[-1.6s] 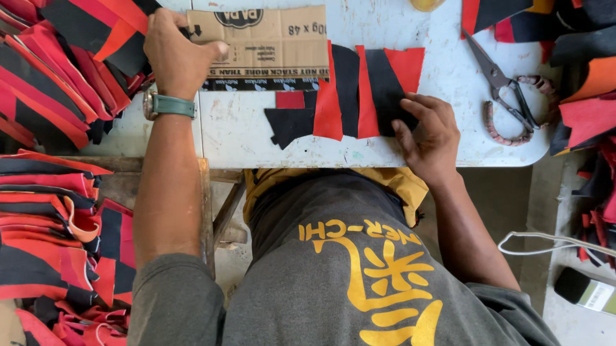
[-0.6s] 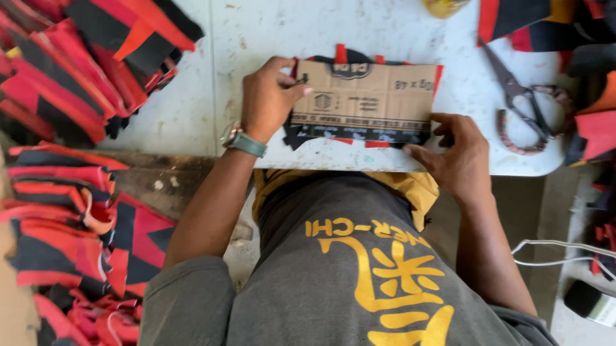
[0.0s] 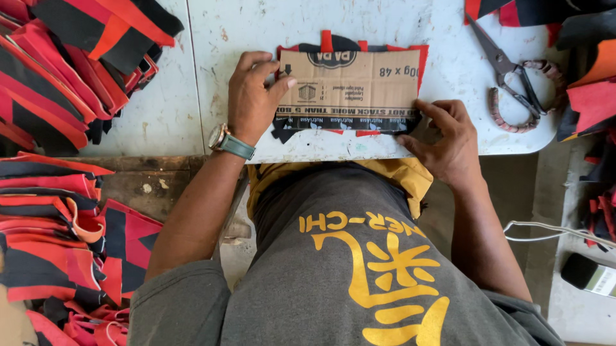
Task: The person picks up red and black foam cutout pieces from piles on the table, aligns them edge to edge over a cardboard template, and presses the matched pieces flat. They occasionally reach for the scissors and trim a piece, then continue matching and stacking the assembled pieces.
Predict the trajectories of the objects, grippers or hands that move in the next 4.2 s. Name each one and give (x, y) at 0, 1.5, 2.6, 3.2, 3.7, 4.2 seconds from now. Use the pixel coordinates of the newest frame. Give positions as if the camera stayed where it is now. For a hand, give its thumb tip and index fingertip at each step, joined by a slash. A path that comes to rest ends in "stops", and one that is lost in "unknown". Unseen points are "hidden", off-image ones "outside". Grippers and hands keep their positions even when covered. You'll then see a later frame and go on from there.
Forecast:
printed cardboard template: (348, 90) (303, 44) (288, 104) stops
scissors with wrapped handles: (508, 73) (508, 73) (505, 111) (510, 137) (494, 156) (476, 161)
red and black patchwork piece with red corner: (399, 50) (399, 50) (410, 70) (416, 92) (439, 136) (448, 68)
left hand: (292, 80)/(278, 63) (234, 37)/(215, 32) (398, 115)/(393, 114) (398, 140)/(386, 108) (444, 185)/(459, 132) (461, 105)/(493, 49)
right hand: (399, 142)/(419, 102) (397, 51)/(398, 42) (495, 144)/(518, 124) (499, 171)/(506, 151) (452, 190)/(450, 184) (465, 183)/(448, 173)

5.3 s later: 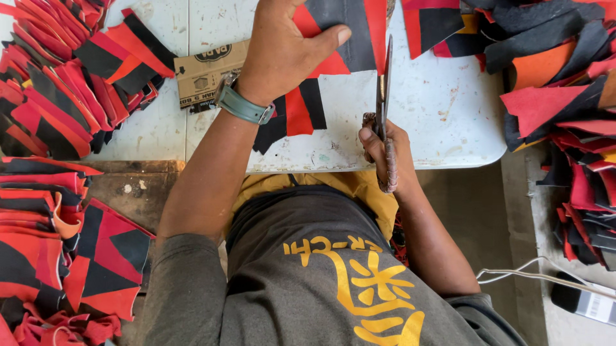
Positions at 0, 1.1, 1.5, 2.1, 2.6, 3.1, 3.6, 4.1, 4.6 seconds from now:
scissors with wrapped handles: (382, 120) (382, 119) (388, 118) (388, 120) (393, 125) (393, 124) (394, 123) (393, 141) (437, 106)
red and black patchwork piece with red corner: (345, 34) (355, 61) (360, 72) (364, 77) (368, 82) (369, 81) (364, 83) (369, 92) (336, 81)
right hand: (360, 131)/(366, 140) (362, 134)/(368, 152) (368, 132)/(371, 142) (366, 132)/(368, 148) (373, 131)/(371, 140) (371, 127)/(370, 145) (370, 127)/(370, 142) (375, 127)/(373, 137) (438, 123)/(459, 104)

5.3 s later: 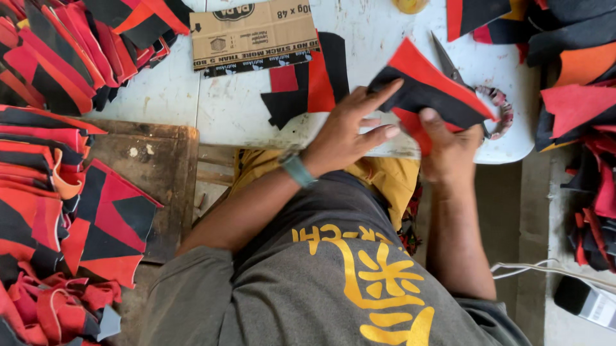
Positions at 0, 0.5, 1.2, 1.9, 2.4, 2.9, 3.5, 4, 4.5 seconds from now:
printed cardboard template: (254, 37) (254, 37) (254, 37) (254, 37) (258, 29) (264, 10) (326, 74) (332, 77) (326, 79)
red and black patchwork piece with red corner: (428, 94) (380, 87) (376, 74) (374, 76) (384, 46) stops
black patchwork piece with red stripe and crimson patch: (308, 85) (300, 36) (304, 28) (306, 46) (285, 106) stops
left hand: (386, 123)/(389, 79) (308, 88)/(319, 63) (311, 64)/(324, 33) (320, 49)/(326, 25) outside outside (303, 19)/(296, 6) (295, 18)/outside (243, 46)/(244, 6)
right hand: (422, 112)/(430, 91) (372, 55)/(374, 13) (330, 58)/(340, 15) (332, 55)/(343, 19) (385, 21)/outside outside (380, 72)/(380, 43) (358, 89)/(357, 64) (360, 89)/(360, 62)

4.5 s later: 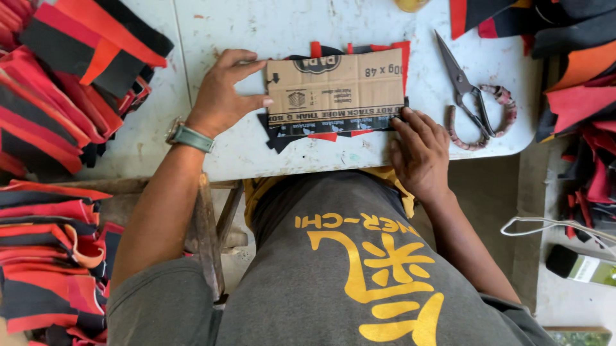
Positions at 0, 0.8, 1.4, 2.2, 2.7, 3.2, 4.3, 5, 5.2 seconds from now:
printed cardboard template: (335, 92) (343, 89) (326, 92) (371, 75) (236, 108) stops
red and black patchwork piece with red corner: (387, 47) (387, 47) (387, 47) (387, 47) (379, 78) (380, 58) (403, 43) hidden hidden
black patchwork piece with red stripe and crimson patch: (303, 137) (303, 137) (303, 137) (303, 137) (303, 137) (321, 105) (367, 88) (329, 52) (347, 6)
small yellow glue bottle: (411, 5) (411, 5) (411, 5) (411, 5) (411, 5) (411, 5) (411, 5) (411, 5) outside
left hand: (269, 104)/(264, 63) (276, 98)/(271, 55) (260, 103)/(255, 60) (331, 57)/(315, 39) (313, 72)/(299, 19) (336, 59)/(329, 50) (392, 38)/(377, 38) (352, 16)/outside outside
right hand: (397, 143)/(398, 119) (401, 136)/(399, 102) (387, 143)/(397, 92) (434, 109)/(448, 50) (375, 113)/(404, 53) (383, 92)/(371, 57) (409, 93)/(417, 45) (437, 37)/outside (439, 5)/outside

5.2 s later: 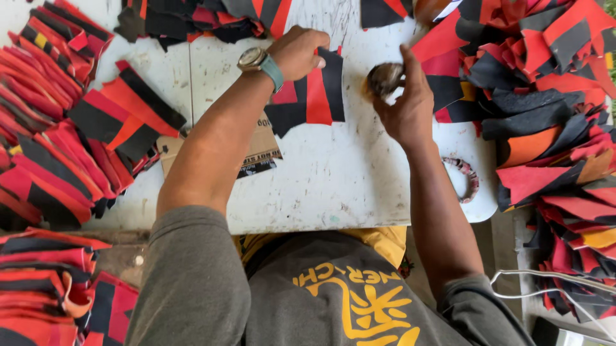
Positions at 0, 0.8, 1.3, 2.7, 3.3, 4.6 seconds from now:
black patchwork piece with red stripe and crimson patch: (308, 92) (325, 63) (326, 68) (345, 64) stops
small yellow glue bottle: (384, 83) (438, 71) stops
red and crimson patchwork piece with black square: (441, 63) (441, 63) (441, 63) outside hidden hidden
black patchwork piece with red wedge: (386, 12) (386, 12) (386, 12) outside outside (553, 79)
left hand: (323, 64)/(325, 48) (318, 76)/(304, 32) (340, 99)/(340, 55) outside (588, 54)/(583, 52) (243, 49)/(202, 20)
right hand: (370, 98)/(408, 43) (396, 125)/(422, 96) (362, 178)/(363, 160) (602, 84)/outside (588, 99)/(602, 88) (432, 106)/(465, 80)

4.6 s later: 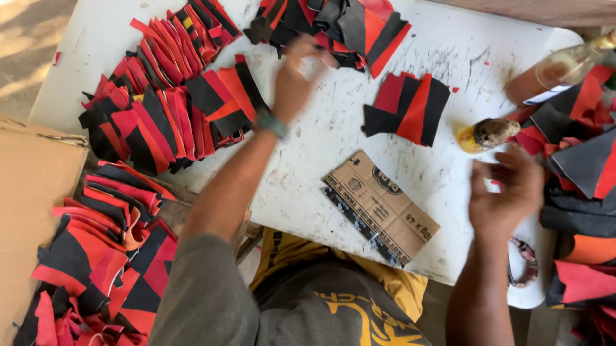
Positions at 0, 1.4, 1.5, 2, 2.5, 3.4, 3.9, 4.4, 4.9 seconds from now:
printed cardboard template: (381, 209) (381, 209) (381, 209) (381, 209) (381, 209) (378, 219) (341, 221) (337, 220) (325, 221)
pile of black, gray and red foam pieces: (332, 29) (325, 11) (325, 11) (305, 4) (330, 62) stops
left hand: (331, 65)/(308, 36) outside outside outside (190, 87)/(178, 71) (304, 184)/(299, 150) (245, 117)/(239, 113) (248, 115)/(245, 111) (209, 94)/(213, 102)
right hand: (473, 159)/(509, 145) (331, 70)/(352, 10) (331, 70)/(353, 11) (314, 65)/(332, 1) (362, 174)/(373, 138) (389, 246)/(396, 203) (350, 241)/(349, 198) (343, 217)/(348, 175) (277, 134)/(282, 117)

